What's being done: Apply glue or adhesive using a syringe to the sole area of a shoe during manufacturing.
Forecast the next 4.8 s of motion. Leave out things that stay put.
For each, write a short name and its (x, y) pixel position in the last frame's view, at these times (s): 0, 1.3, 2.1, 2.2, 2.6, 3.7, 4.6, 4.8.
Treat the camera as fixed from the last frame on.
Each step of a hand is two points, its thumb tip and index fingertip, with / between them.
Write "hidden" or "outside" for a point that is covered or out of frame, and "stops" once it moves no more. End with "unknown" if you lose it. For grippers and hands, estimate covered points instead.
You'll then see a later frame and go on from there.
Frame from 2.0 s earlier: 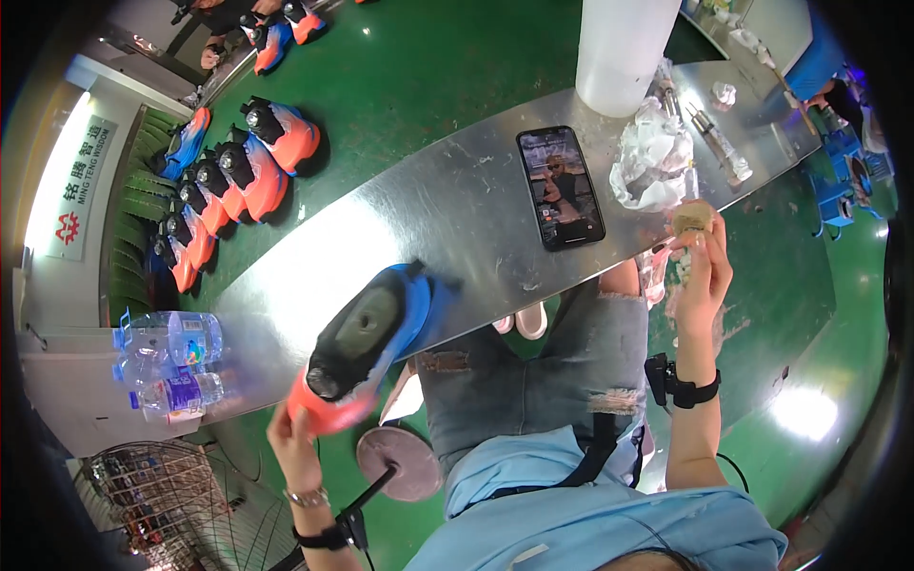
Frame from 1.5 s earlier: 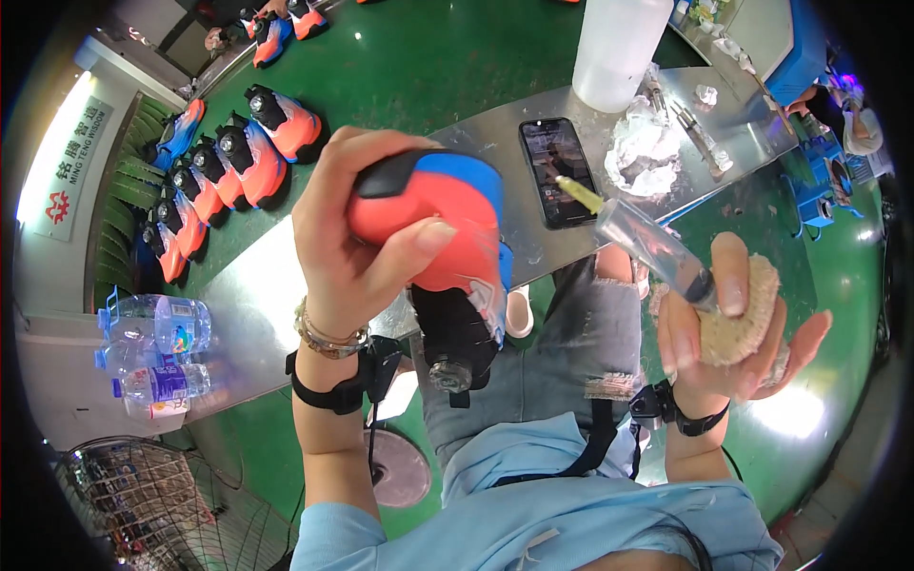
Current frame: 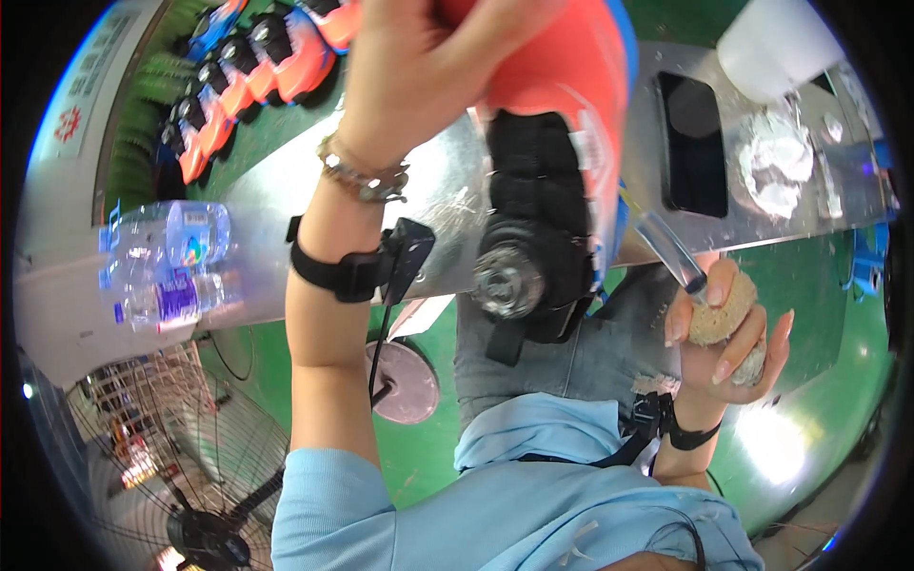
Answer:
orange and blue sneaker: (550, 157) (434, 188) (534, 270) (535, 271) (596, 233) (623, 167) outside outside
clear syringe with yellow tip: (668, 250) (642, 243) (678, 358) (681, 366) (739, 371) (722, 352) (828, 283) (820, 217)
beige sponge block: (718, 307) (669, 289) (727, 421) (733, 436) (759, 461) (707, 457) (817, 329) (814, 251)
left hand: outside (303, 205)/(303, 181) (544, 385)/(579, 314) (554, 379)/(589, 302) (651, 304)/(668, 233) (702, 208)/(704, 214) (420, 0)/(434, 6) outside
right hand: (795, 314)/(727, 384) (745, 301)/(664, 353) (822, 423)/(723, 492) (825, 431)/(724, 499) (820, 485)/(722, 524) (738, 522)/(673, 496) (826, 377)/(788, 361) (822, 288)/(795, 278)

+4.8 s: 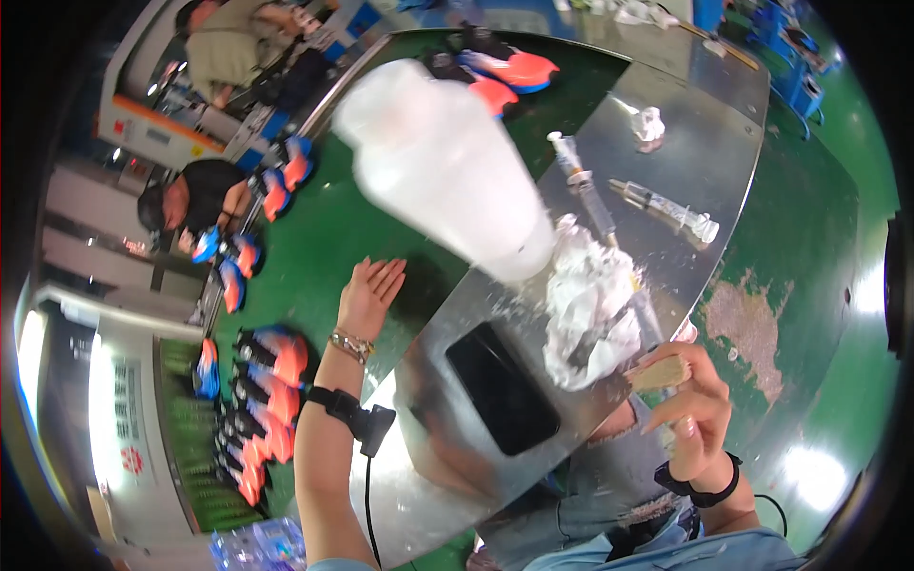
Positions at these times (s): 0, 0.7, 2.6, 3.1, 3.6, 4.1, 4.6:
orange and blue sneaker: (476, 86) (448, 97) outside (368, 565) (391, 493) (405, 479) (414, 461)
clear syringe with yellow tip: (650, 323) (635, 348) outside (499, 556) (486, 523) (505, 538) (502, 511)
beige sponge block: (658, 374) (642, 412) outside outside (544, 546) (553, 564) (541, 535)
left hand: (365, 258)/(384, 259) (421, 113)/(432, 119) outside/(360, 566) outside/(318, 523) (280, 508)/(265, 466) (285, 456)/(275, 435) (318, 440)/(302, 426)
right hand: (678, 417)/(649, 420) (650, 448)/(628, 449) unknown

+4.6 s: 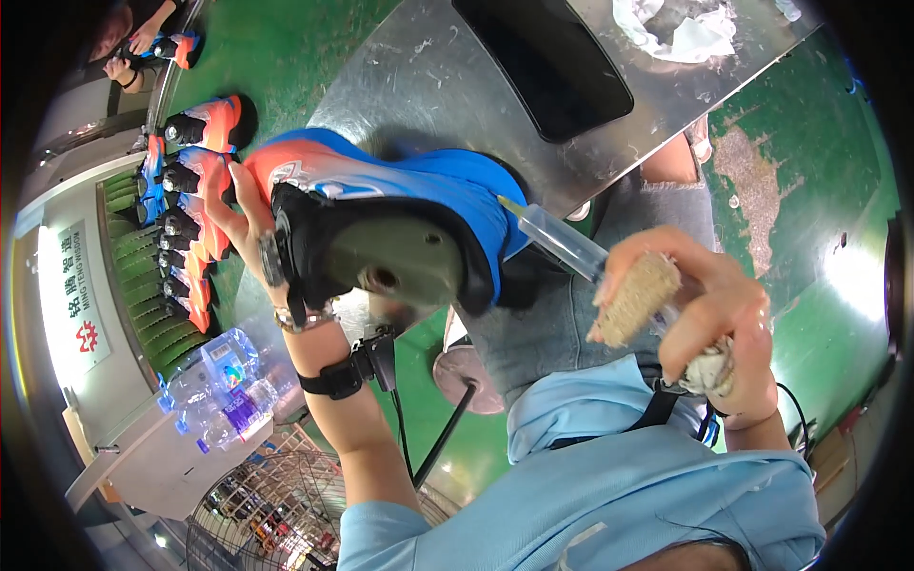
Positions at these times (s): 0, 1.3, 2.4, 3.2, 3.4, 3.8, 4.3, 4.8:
orange and blue sneaker: (386, 221) (477, 260) (469, 134) (216, 108) (229, 99) stops
clear syringe with yellow tip: (563, 243) (651, 330) (725, 289) hidden (826, 107) (750, 50) (769, 97) (760, 28)
beige sponge block: (636, 300) (724, 392) (737, 428) (878, 228) (840, 173) (781, 116) (810, 165) (786, 88)
left hand: (252, 181)/(235, 170) (539, 372)/(562, 289) (574, 138)/(614, 107) (227, 129)/(246, 116) (257, 79)/(275, 69) outside outside (315, 356)/(335, 322)
right hand: (796, 302)/(671, 383) (844, 398)/(715, 472) (784, 524)/(701, 490) unknown

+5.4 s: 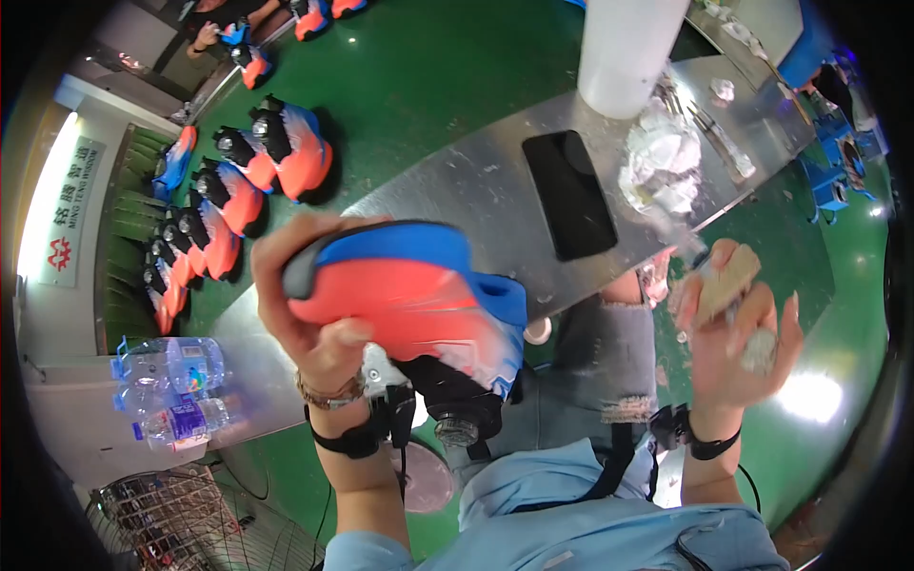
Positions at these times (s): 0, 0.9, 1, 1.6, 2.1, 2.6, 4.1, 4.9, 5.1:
orange and blue sneaker: (414, 314) (444, 256) (424, 256) (375, 276) (370, 275) (380, 260) (513, 310) (526, 278) (521, 246)
clear syringe with yellow tip: (680, 240) (610, 304) (588, 301) (540, 310) (560, 305) (561, 276) (645, 366) (668, 343) (664, 335)
beige sponge block: (725, 284) (709, 362) (684, 349) (612, 343) (611, 334) (584, 303) (706, 417) (703, 415) (693, 415)
left hand: (360, 333)/(295, 224) (421, 287)/(361, 132) (388, 245)/(334, 127) (240, 192)/(274, 169) (264, 177)/(292, 180) (274, 245)/(281, 239) (558, 369)/(567, 303) (592, 291)/(598, 241) (584, 259)/(605, 239)
right hand: (800, 300)/(741, 355) (820, 318)/(705, 378) (799, 306)/(693, 396) (702, 294)/(637, 397) (696, 300)/(638, 389) (660, 281)/(597, 359) (797, 380)/(705, 476) (807, 448)/(682, 480) (795, 473)/(669, 482)

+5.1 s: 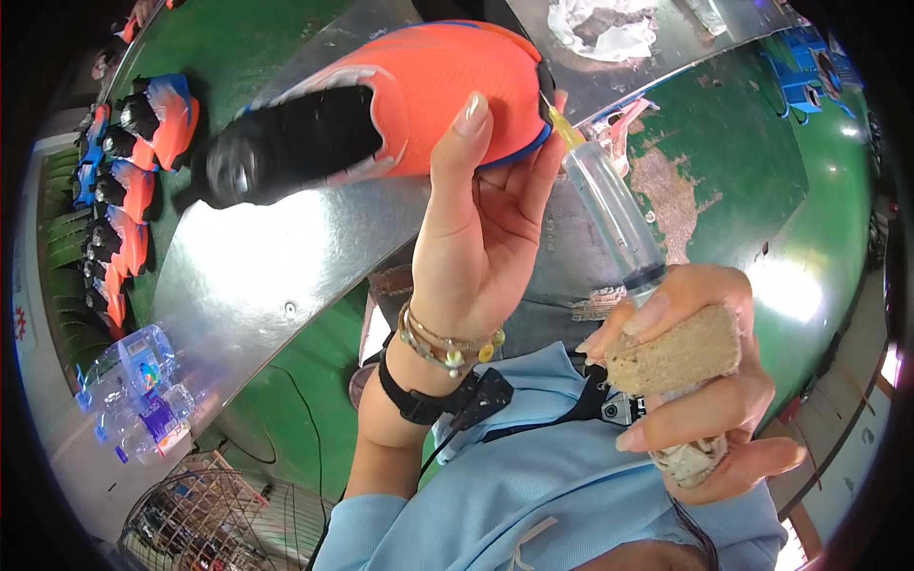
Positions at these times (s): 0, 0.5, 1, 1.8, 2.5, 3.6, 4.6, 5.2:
orange and blue sneaker: (378, 117) (370, 97) (178, 70) stops
orange and blue sneaker: hidden hidden outside outside outside (314, 216) (316, 51) (301, 134)
clear syringe with yellow tip: (614, 216) (606, 244) (765, 134) (665, 76) (714, 79) (692, 197) (588, 156) (481, 175)
beige sponge block: (674, 351) (645, 384) (778, 214) (709, 117) (744, 142) (821, 337) (766, 300) (599, 235)
left hand: (460, 110)/(504, 86) (423, 76)/(493, 82) (193, 111)/(209, 104) outside outside (282, 181)/(180, 43) (275, 4)/outside (158, 32)/outside
right hand: (823, 469)/(636, 463) (720, 521)/(605, 443) (826, 299)/(743, 280) (751, 121)/(708, 149) (782, 178)/(740, 189) unknown

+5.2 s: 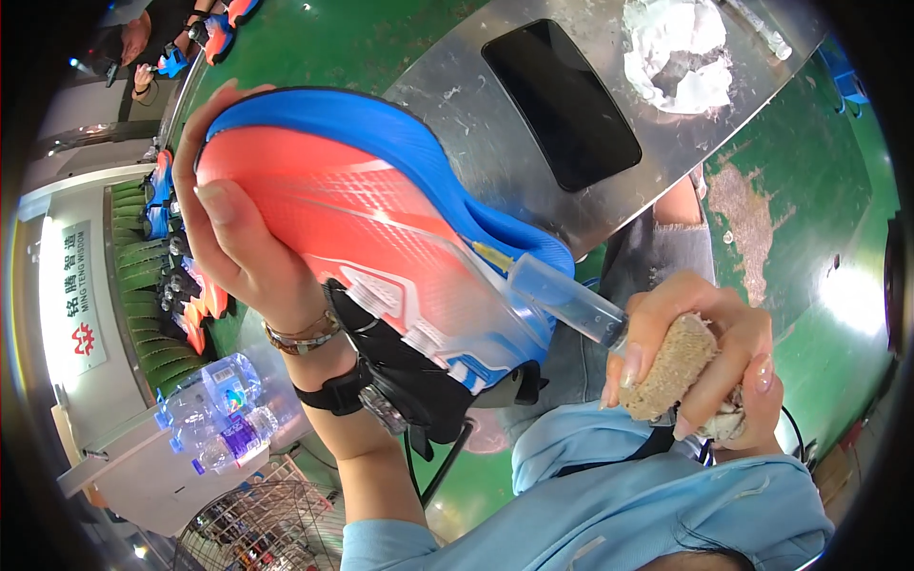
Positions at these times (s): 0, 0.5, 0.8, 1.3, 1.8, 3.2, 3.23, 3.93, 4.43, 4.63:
orange and blue sneaker: (386, 250) (412, 247) (417, 238) (431, 290) (489, 319) (575, 269) (575, 262) (634, 264) (264, 67) (249, 75)
clear syringe with yellow tip: (567, 303) (612, 323) (612, 304) (575, 277) (588, 318) (745, 330) (743, 328) (729, 335) (837, 236) (821, 185)
beige sponge block: (668, 367) (684, 374) (673, 360) (633, 320) (641, 359) (776, 450) (774, 444) (745, 447) (839, 314) (829, 253)
left hand: (198, 171)/(225, 95) (203, 168)/(246, 96) (244, 159)/(274, 137) (312, 341)/(324, 323) (510, 440)/(497, 407) (631, 254)/(632, 174) (626, 240)/(631, 169) (620, 188)/(637, 170) (304, 122)/(323, 113) (398, 228)/(402, 188)
right hand: (795, 350)/(684, 431) (762, 355)/(695, 427) (747, 354)/(684, 413) (718, 304)/(648, 379) (738, 329)/(661, 416) (840, 482)/(744, 494) (836, 489)/(746, 491) (791, 508)/(723, 480) (871, 387)/(811, 365) (871, 318)/(814, 310)

